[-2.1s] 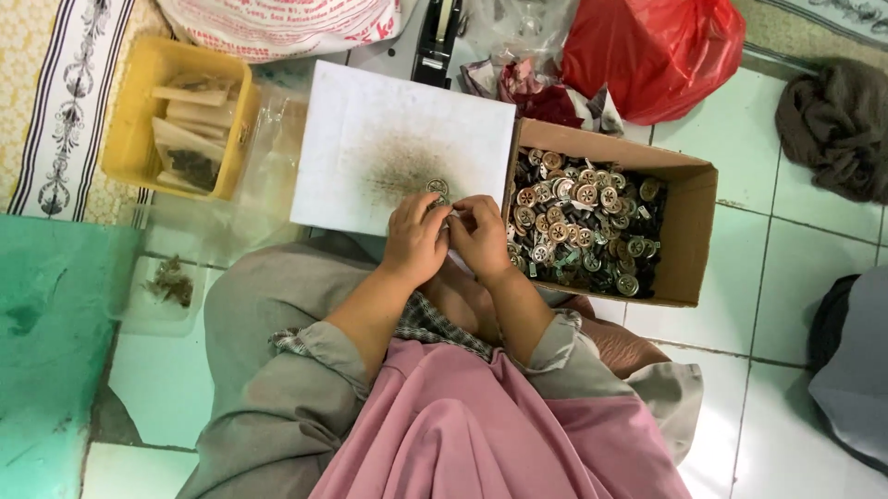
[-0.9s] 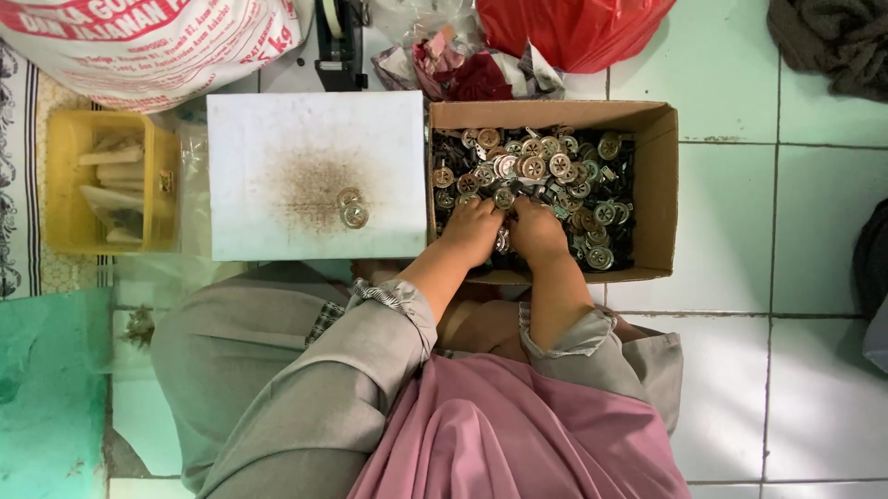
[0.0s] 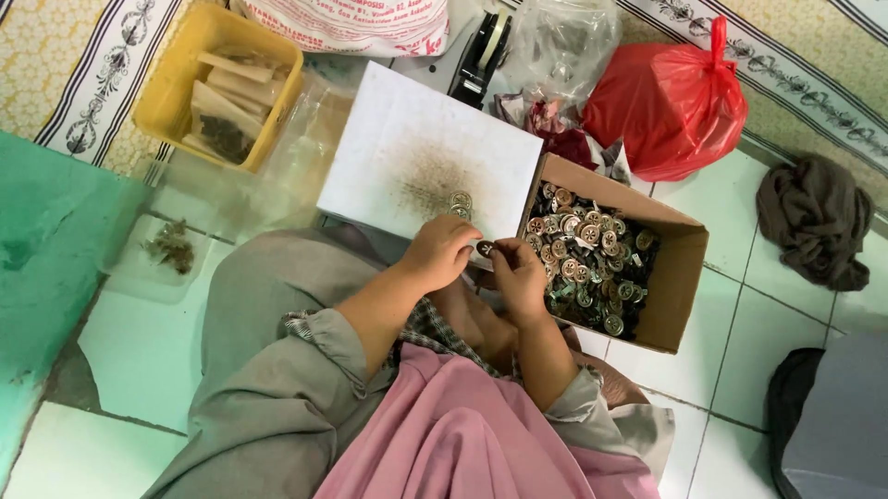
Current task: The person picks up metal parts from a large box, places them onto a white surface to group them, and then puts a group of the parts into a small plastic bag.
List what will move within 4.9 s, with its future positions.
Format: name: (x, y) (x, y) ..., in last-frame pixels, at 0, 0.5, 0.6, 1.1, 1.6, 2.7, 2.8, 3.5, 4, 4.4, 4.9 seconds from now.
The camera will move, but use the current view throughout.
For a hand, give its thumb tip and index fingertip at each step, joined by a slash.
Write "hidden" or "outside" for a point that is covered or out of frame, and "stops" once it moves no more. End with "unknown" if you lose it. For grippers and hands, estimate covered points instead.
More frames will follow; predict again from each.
round metal disc: (484, 248) (471, 192) (472, 190) (468, 184) stops
round metal disc: hidden hidden hidden hidden hidden hidden hidden (470, 255) (441, 193) (437, 182) (441, 185)
left hand: (471, 245)/(479, 235) (453, 200)/(460, 183) (454, 199)/(460, 183) (463, 205)/(468, 189) (529, 287)/(541, 277) (550, 294)/(534, 285) (550, 292)/(538, 285) (463, 272)/(475, 256) (430, 213)/(432, 194) (432, 215)/(436, 188) (439, 223)/(444, 202)
right hand: (493, 254)/(498, 244) (476, 192)/(479, 180) (474, 191)/(477, 179) (476, 199)/(479, 190) (559, 278)/(559, 265) (559, 282)/(555, 276) (563, 283)/(561, 274) (473, 262)/(478, 252) (444, 202)/(448, 190) (446, 190)/(448, 179) (450, 214)/(452, 204)

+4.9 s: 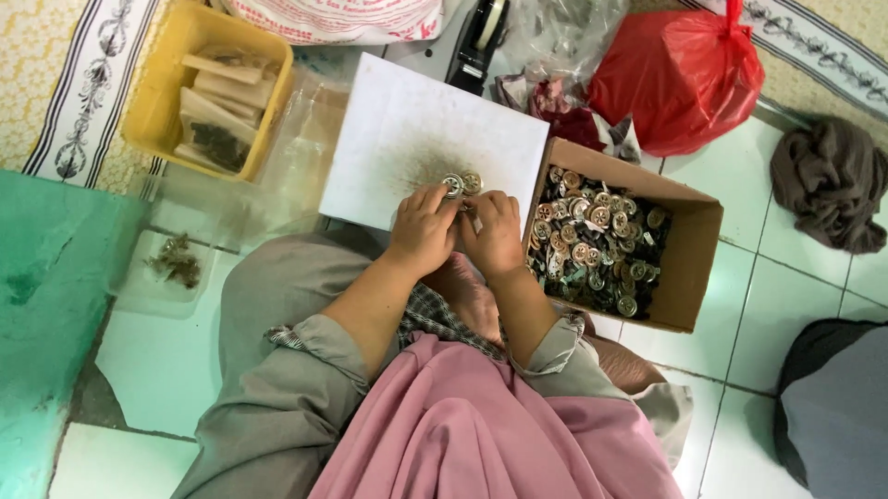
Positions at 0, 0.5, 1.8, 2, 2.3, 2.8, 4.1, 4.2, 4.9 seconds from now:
round metal disc: hidden hidden hidden hidden hidden (561, 275) (457, 200) (457, 199) (453, 214)
left hand: (453, 225)/(457, 204) (529, 314)/(542, 299) (577, 263)/(579, 263) (576, 263)/(578, 263) (573, 266)/(578, 266) (556, 275)/(575, 266) (440, 219)/(444, 208) (441, 219)/(445, 209) (508, 299)/(523, 285)
right hand: (464, 215)/(465, 205) (555, 291)/(560, 278) (531, 262)/(530, 258) (525, 263)/(524, 257) (527, 267)/(527, 259) (564, 278)/(559, 269) (461, 203)/(464, 194) (461, 203)/(465, 195) (528, 287)/(528, 279)

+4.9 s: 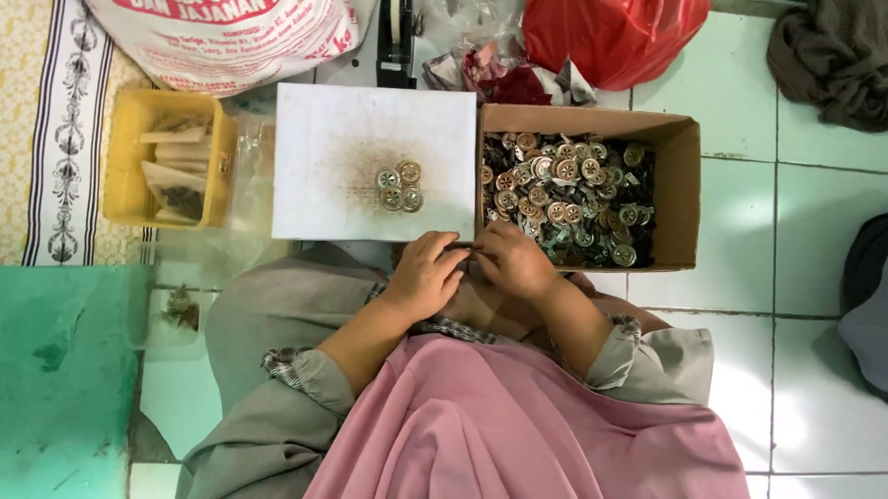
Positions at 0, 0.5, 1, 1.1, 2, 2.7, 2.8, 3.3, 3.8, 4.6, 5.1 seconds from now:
round metal disc: hidden hidden hidden hidden (532, 216) (424, 185) (423, 186) (424, 188) (434, 191) stops
left hand: (460, 269)/(468, 251) (553, 238)/(558, 227) (533, 230)/(538, 220) (533, 230)/(539, 220) (525, 232)/(530, 217) (417, 210)/(414, 187) (416, 207)/(413, 183) (416, 205)/(414, 192) (464, 242)/(467, 222) (543, 259)/(539, 242) (541, 259)/(542, 242)
right hand: (479, 253)/(477, 244) (580, 207)/(580, 200) (553, 213)/(551, 196) (550, 213)/(549, 200) (549, 211)/(546, 208) (429, 183)/(426, 179) (428, 187)/(423, 183) (421, 204)/(420, 191) (473, 238)/(474, 226) (557, 227)/(558, 209) (573, 221)/(565, 212)

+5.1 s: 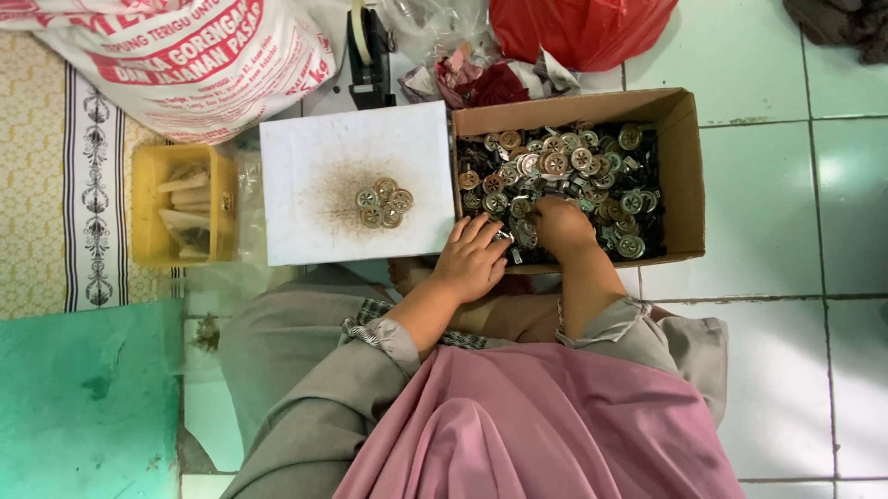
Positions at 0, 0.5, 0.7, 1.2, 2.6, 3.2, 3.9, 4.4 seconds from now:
round metal disc: hidden (433, 208) (388, 201) (358, 185) (363, 195) stops
round metal disc: hidden hidden hidden hidden hidden hidden (403, 211) (363, 190)
left hand: (504, 259)/(506, 242) (388, 248)/(387, 226) (360, 230)/(353, 208) (357, 214)/(351, 194) (510, 260)/(512, 240) (508, 259)/(507, 240) (383, 253)/(378, 221) (374, 221)/(362, 194)
right hand: (542, 216)/(535, 208) (442, 213)/(439, 196) (397, 207)/(390, 192) (363, 187)/(353, 173) (532, 234)/(532, 220) (535, 232)/(533, 222) (411, 212)/(408, 201) (372, 191)/(366, 181)

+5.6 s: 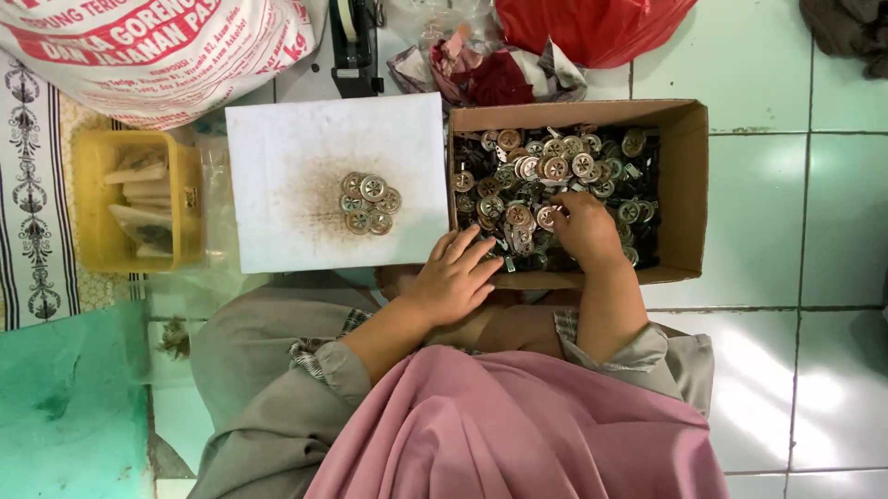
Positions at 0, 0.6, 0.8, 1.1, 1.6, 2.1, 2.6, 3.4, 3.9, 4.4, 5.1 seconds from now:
round metal disc: hidden hidden hidden hidden (516, 232) (494, 239) (412, 225) (373, 194) (359, 193) stops
left hand: (492, 283)/(499, 259) (505, 260)/(496, 242) (499, 259)/(494, 242) (490, 267)/(490, 251) (486, 265)/(492, 235) (464, 289)/(471, 258) (372, 268)/(365, 242) (350, 237)/(345, 205) (417, 289)/(429, 275) (508, 277)/(514, 260) (512, 269)/(517, 251)
right hand: (555, 213)/(554, 200) (516, 220)/(520, 204) (515, 221)/(519, 200) (515, 227)/(521, 200) (501, 239)/(505, 215) (481, 263)/(486, 232) (394, 248)/(385, 218) (359, 218)/(352, 190) (448, 270)/(446, 249) (526, 226)/(525, 211) (524, 223)/(522, 216)

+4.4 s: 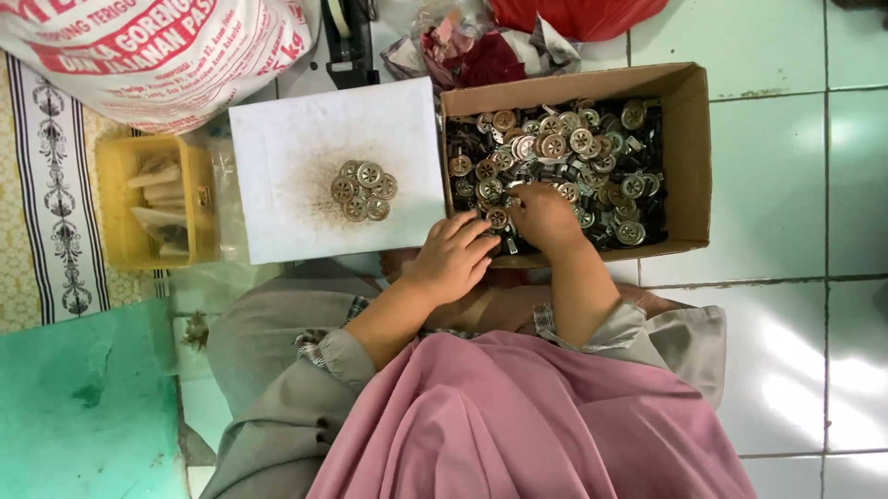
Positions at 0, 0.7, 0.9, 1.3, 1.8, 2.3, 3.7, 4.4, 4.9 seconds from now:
round metal disc: hidden hidden (494, 215) (439, 255) (387, 201) (382, 180) (377, 164) stops
left hand: (489, 258)/(495, 240) (494, 249)/(498, 231) (485, 252)/(491, 227) (417, 293)/(417, 268) (373, 243)/(355, 213) (365, 235)/(355, 205) (345, 329)/(342, 310) (165, 296)/(149, 285) (183, 266)/(153, 256)
right hand: (513, 210)/(512, 195) (512, 207)/(511, 201) (499, 223)/(493, 214) (441, 264)/(440, 249) (383, 203)/(379, 192) (372, 189)/(364, 176) (385, 288)/(383, 277) (386, 289)/(381, 281) (207, 280)/(199, 271)

